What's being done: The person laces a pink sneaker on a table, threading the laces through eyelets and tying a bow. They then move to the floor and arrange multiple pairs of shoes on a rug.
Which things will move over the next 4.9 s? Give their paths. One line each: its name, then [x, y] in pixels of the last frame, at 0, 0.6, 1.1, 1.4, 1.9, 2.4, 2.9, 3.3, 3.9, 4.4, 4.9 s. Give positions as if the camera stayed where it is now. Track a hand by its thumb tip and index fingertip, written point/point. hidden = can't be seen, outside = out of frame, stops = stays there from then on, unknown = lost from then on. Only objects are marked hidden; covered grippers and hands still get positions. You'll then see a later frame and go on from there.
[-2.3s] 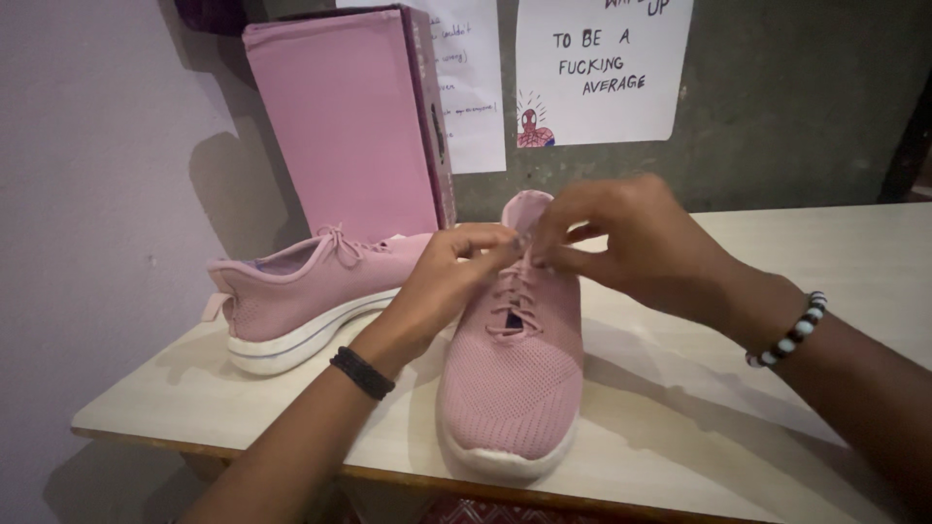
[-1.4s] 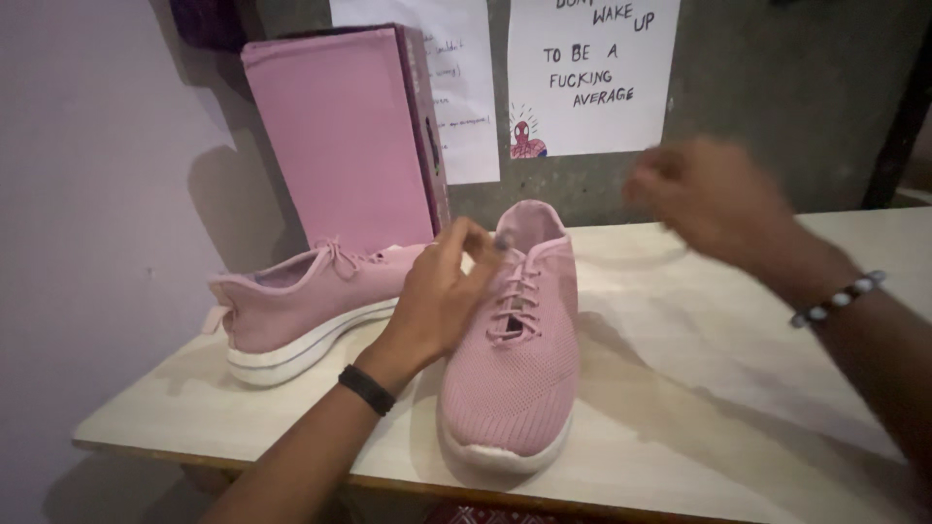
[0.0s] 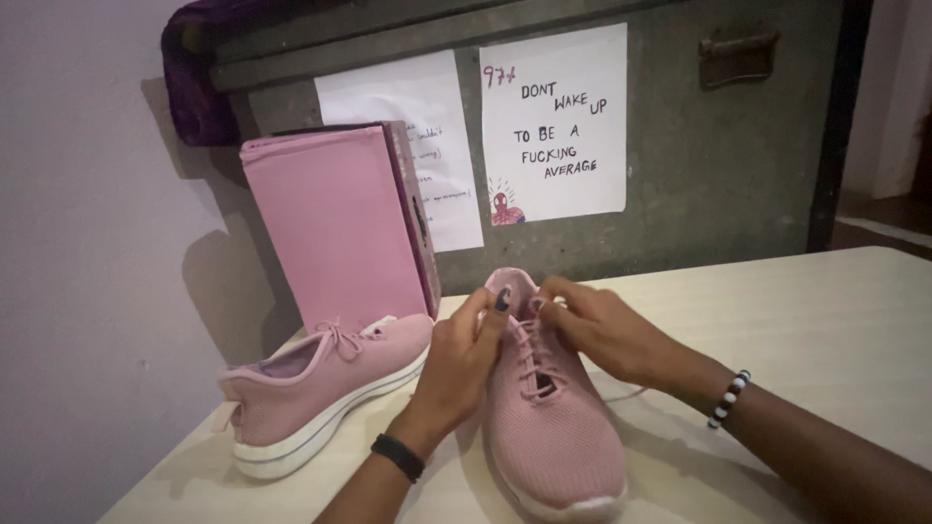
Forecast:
pink knit sneaker with white sole: [546, 396] [545, 405] [548, 396] [541, 389] [543, 347] [549, 345] [551, 358] [552, 359] [561, 358] [562, 360] [600, 370]
left hand: [503, 304]/[498, 319] [481, 319]/[471, 327] [497, 285]/[477, 287] [537, 234]/[512, 261] [528, 221]/[527, 238] [473, 212]/[481, 235] [511, 318]/[478, 334] [519, 303]/[510, 294] [529, 297]/[530, 285] [524, 280]/[523, 272] [554, 282]/[537, 283]
right hand: [546, 301]/[544, 320] [556, 307]/[574, 310] [551, 253]/[575, 271] [532, 211]/[538, 226] [518, 292]/[524, 276] [596, 215]/[590, 240] [541, 301]/[554, 301] [538, 305]/[544, 307] [542, 270]/[537, 278] [561, 265]/[555, 263] [561, 283]/[566, 273]

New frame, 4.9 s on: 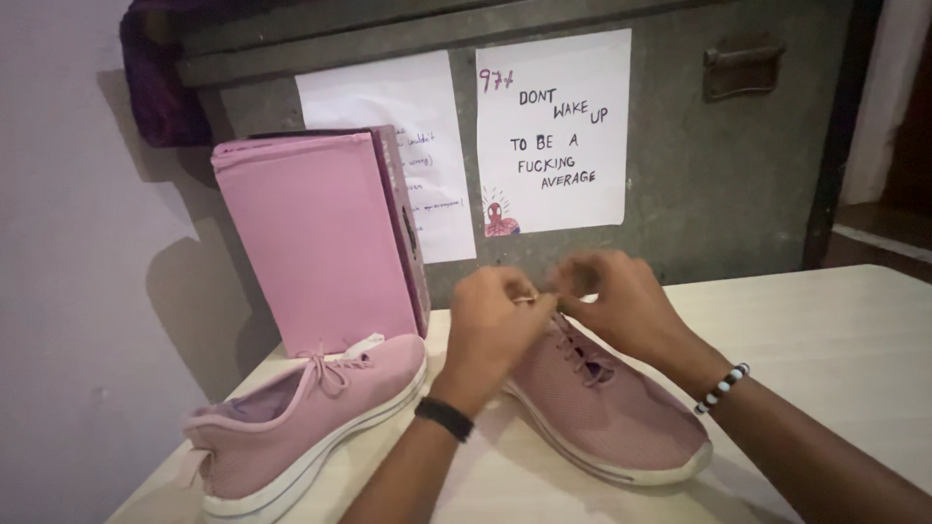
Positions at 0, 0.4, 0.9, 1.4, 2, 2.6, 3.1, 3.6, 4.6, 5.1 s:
pink knit sneaker with white sole: [594, 396] [556, 390] [553, 384] [557, 383] [555, 383] [524, 393] [533, 399] [530, 420] [527, 410] [520, 408]
left hand: [545, 300]/[527, 300] [512, 288]/[514, 297] [507, 291]/[516, 306] [515, 295]/[515, 306] [488, 311]/[482, 314] [511, 297]/[508, 297] [509, 301]/[508, 306] [520, 332]/[512, 316] [489, 306]/[493, 326] [521, 325]/[529, 319]
right hand: [552, 301]/[557, 289] [543, 307]/[542, 301] [615, 251]/[615, 280] [538, 305]/[527, 293] [563, 278]/[560, 304] [551, 267]/[541, 291] [537, 296]/[516, 301] [538, 295]/[526, 317] [545, 261]/[539, 284] [513, 302]/[499, 302]

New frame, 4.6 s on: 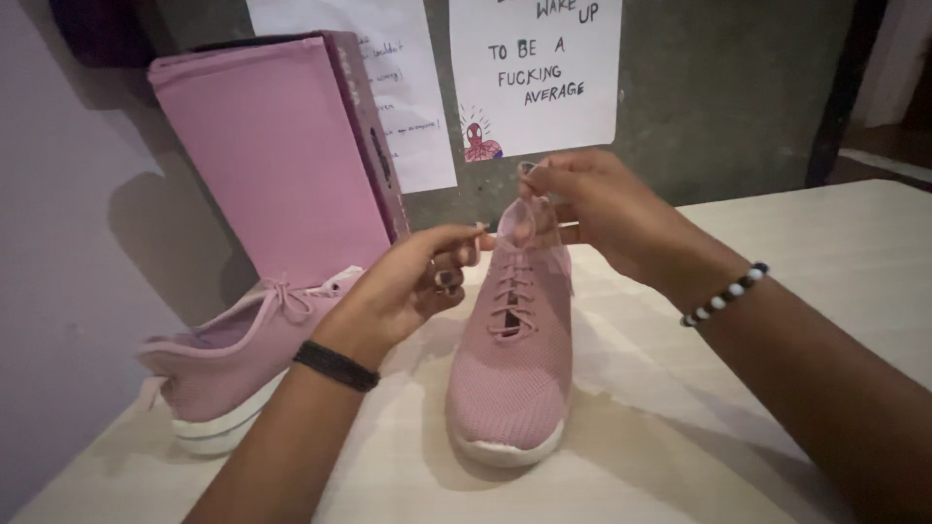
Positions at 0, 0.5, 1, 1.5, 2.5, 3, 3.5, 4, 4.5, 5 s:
left hand: [469, 229]/[474, 249] [503, 246]/[514, 242] [497, 251]/[505, 253] [488, 231]/[480, 218] [503, 231]/[493, 215] [496, 234]/[494, 219] [495, 250]/[494, 254] [480, 241]/[487, 250] [483, 242]/[496, 255] [479, 246]/[490, 263]
right hand: [530, 173]/[523, 201] [493, 219]/[479, 220] [507, 204]/[502, 221] [500, 198]/[501, 213] [518, 208]/[508, 219] [521, 222]/[517, 239] [517, 202]/[521, 175] [542, 219]/[551, 154] [508, 251]/[508, 240] [523, 222]/[517, 227]

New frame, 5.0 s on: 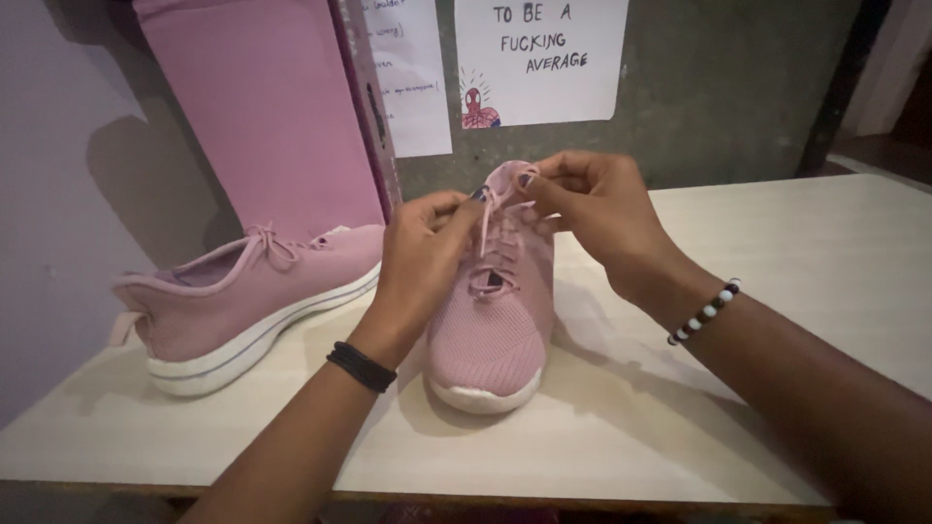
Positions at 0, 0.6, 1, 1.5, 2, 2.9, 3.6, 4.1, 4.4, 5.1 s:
pink knit sneaker with white sole: [492, 294] [492, 292] [491, 291] [485, 292] [494, 293] [495, 300] [509, 345] [514, 349] [518, 355] [550, 368]
left hand: [479, 204]/[489, 224] [470, 221]/[451, 239] [464, 227]/[436, 249] [431, 210]/[437, 219] [482, 203]/[484, 187] [386, 148]/[441, 215] [476, 193]/[481, 235] [503, 207]/[504, 236] [512, 216]/[511, 238] [533, 236]/[522, 242]
right hand: [526, 182]/[519, 188] [547, 201]/[549, 206] [551, 206]/[549, 209] [548, 189]/[548, 202] [535, 213]/[525, 208] [548, 166]/[536, 194] [521, 260]/[524, 255] [517, 276]/[533, 275] [519, 283]/[544, 263] [545, 300]/[539, 294]

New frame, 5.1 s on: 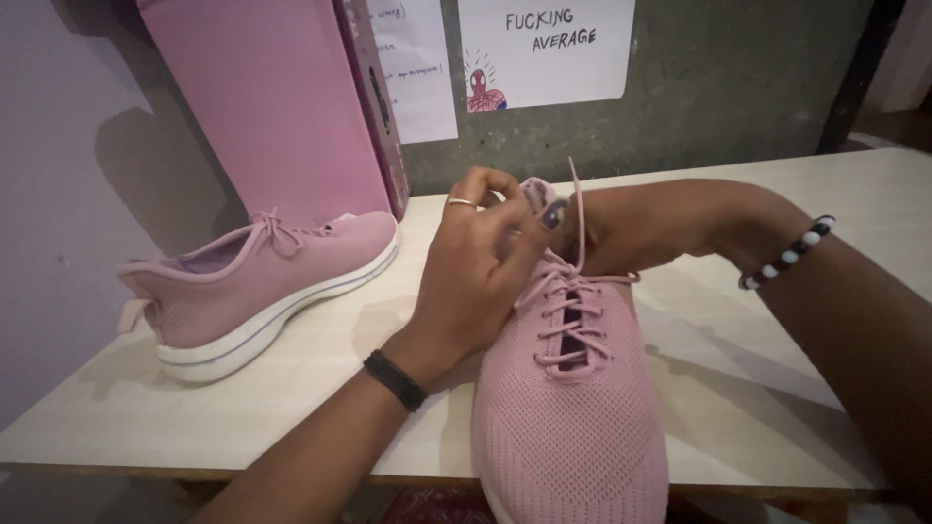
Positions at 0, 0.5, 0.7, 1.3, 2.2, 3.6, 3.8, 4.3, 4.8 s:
pink knit sneaker with white sole: [565, 364] [537, 347] [532, 339] [528, 328] [528, 320] [527, 331] [525, 331] stops
left hand: [546, 225]/[535, 231] [497, 217]/[493, 212] [515, 215]/[522, 227] [559, 285]/[524, 226] [557, 267]/[513, 224] [551, 284]/[516, 237] [555, 287]/[514, 238] [554, 271]/[514, 246] [552, 291]/[527, 244]
right hand: [559, 293]/[552, 287] [528, 230]/[535, 232] [528, 214]/[517, 208] [519, 208]/[527, 214] [515, 248]/[531, 224] [504, 266]/[514, 238] [504, 262]/[518, 232] [531, 182]/[526, 212] [529, 198]/[530, 225]

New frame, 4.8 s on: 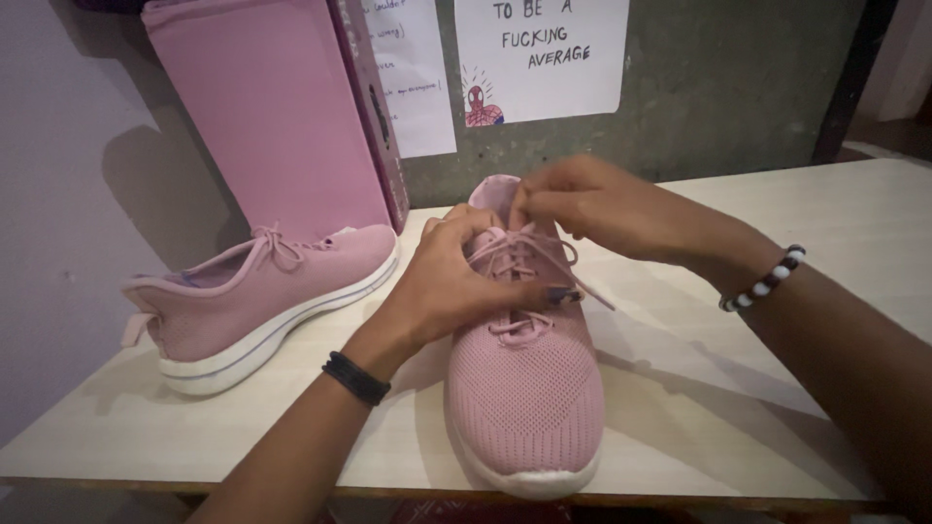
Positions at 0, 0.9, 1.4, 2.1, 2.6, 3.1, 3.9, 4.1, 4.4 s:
pink knit sneaker with white sole: [520, 335] [526, 288] [590, 207] [550, 225] [562, 252] [601, 268] [608, 286] [623, 285] [806, 251]
pink knit sneaker with white sole: [259, 301] [259, 301] [244, 318] [389, 292] [415, 299] [472, 318] [481, 304] [496, 288] [696, 207]
left hand: [549, 301]/[524, 254] [419, 191]/[382, 185] [199, 344]/[180, 323] [407, 228]/[393, 225] [452, 268]/[444, 257] [547, 303]/[515, 270] [470, 255]/[457, 199] [508, 240]/[481, 184] [739, 121]/[637, 76]
right hand: [525, 211]/[527, 237] [534, 206]/[554, 212] [597, 123]/[619, 161] [569, 145]/[549, 143] [537, 206]/[514, 178] [529, 220]/[521, 161] [562, 318]/[539, 243] [566, 301]/[552, 238] [726, 218]/[714, 151]

